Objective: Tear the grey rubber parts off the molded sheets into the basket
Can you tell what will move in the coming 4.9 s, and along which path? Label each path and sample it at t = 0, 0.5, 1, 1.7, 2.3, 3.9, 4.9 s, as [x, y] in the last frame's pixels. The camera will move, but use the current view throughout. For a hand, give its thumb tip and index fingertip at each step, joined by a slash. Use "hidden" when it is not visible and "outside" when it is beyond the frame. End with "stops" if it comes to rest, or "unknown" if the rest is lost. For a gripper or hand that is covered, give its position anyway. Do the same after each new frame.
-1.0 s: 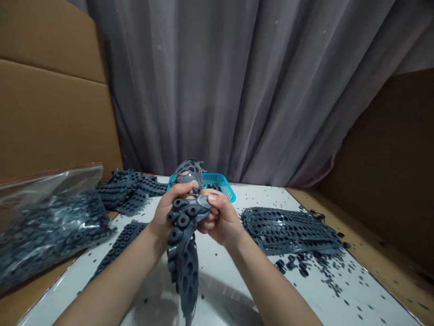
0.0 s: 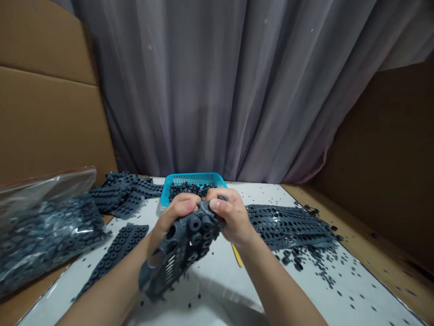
grey perforated rubber sheet: [183, 243] [179, 237] [185, 240] [194, 245] [191, 220] [180, 212] [172, 238]
right hand: [208, 200]/[216, 214] [209, 189]/[212, 200] [210, 180]/[212, 193] [214, 189]/[214, 188] [191, 209]/[209, 202] [218, 171]/[223, 192] [200, 187]/[206, 204]

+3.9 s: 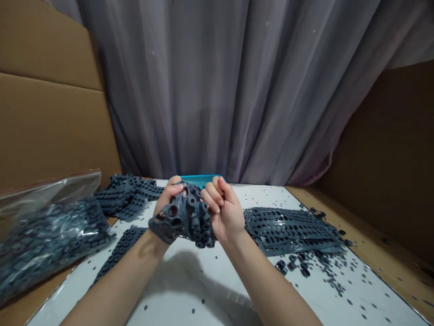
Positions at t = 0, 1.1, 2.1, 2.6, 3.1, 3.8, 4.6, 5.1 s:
grey perforated rubber sheet: [184, 216] [176, 242] [188, 238] [195, 234] [188, 227] [195, 218] hidden hidden
left hand: [186, 186]/[175, 195] [184, 196]/[172, 202] [202, 183]/[191, 210] unknown
right hand: [222, 175]/[227, 196] [204, 191]/[210, 208] [201, 195]/[201, 211] [208, 192]/[206, 204] [219, 178]/[220, 186] [213, 194]/[215, 189] unknown

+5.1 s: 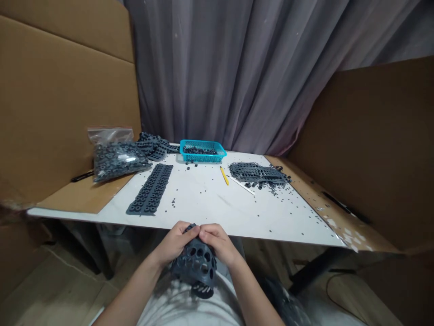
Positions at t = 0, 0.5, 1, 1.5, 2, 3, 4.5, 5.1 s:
grey perforated rubber sheet: [195, 263] [194, 263] [194, 262] [199, 265] [194, 263] [189, 254] [189, 257] [194, 256]
right hand: [198, 232]/[205, 246] [219, 217]/[217, 235] [197, 236]/[201, 243] [204, 230]/[209, 247] [220, 218]/[218, 235] [206, 231]/[208, 238] [246, 183]/[241, 174] [258, 184]/[249, 173]

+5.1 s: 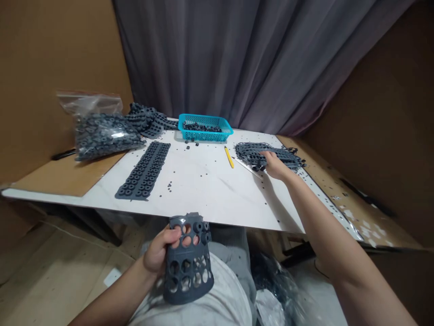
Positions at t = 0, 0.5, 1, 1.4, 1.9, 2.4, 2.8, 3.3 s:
grey perforated rubber sheet: [189, 257] [189, 261] [186, 262] [187, 265] [192, 250] [184, 256] [180, 264] [181, 259]
left hand: [180, 232]/[172, 248] [185, 235]/[177, 251] [180, 243]/[184, 242] [178, 244]/[186, 232] [197, 210]/[193, 228] [191, 205]/[190, 220] [184, 216]/[177, 235] [185, 226]/[179, 237]
right hand: [268, 168]/[259, 155] [205, 243]/[207, 230] [204, 236]/[213, 238] [208, 238]/[215, 242] [211, 206]/[205, 217] [216, 199]/[211, 215] [243, 208]/[229, 223] [245, 207]/[228, 227]

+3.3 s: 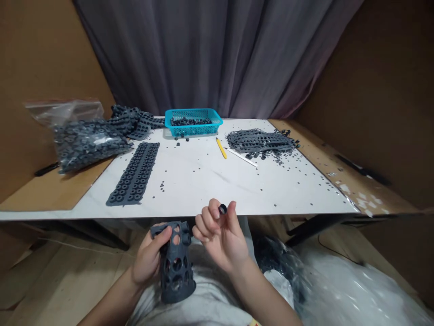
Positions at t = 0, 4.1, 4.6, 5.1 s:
grey perforated rubber sheet: [175, 259] hidden hidden [173, 248]
handful of small grey rubber parts: [222, 209] [214, 213] [205, 216] [207, 216]
right hand: [234, 198]/[219, 220] [217, 202]/[211, 215] [213, 213]/[208, 208] [208, 205]/[200, 204]

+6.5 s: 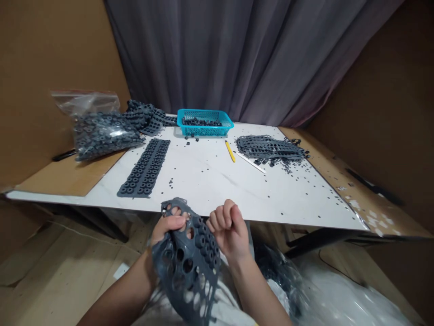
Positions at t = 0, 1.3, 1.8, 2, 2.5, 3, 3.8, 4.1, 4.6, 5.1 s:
grey perforated rubber sheet: [186, 258] [181, 262] [195, 267] [195, 265] [183, 260] [186, 258] [187, 259] [191, 261] [188, 264] [189, 266]
left hand: [186, 220]/[171, 228] [202, 228]/[182, 249] [199, 211]/[194, 244] [196, 211]/[191, 244] [195, 217]/[192, 244] [195, 223]/[186, 243] [196, 222]/[188, 239] [200, 227]/[195, 245] [203, 230]/[192, 253] [199, 219]/[188, 237]
right hand: [232, 204]/[228, 225] [199, 241]/[199, 254] [217, 217]/[210, 234] [217, 215]/[207, 233] [230, 206]/[224, 224] [226, 210]/[222, 207] [223, 210]/[224, 212] [222, 215]/[221, 216] [196, 245]/[206, 243] [209, 229]/[212, 241]

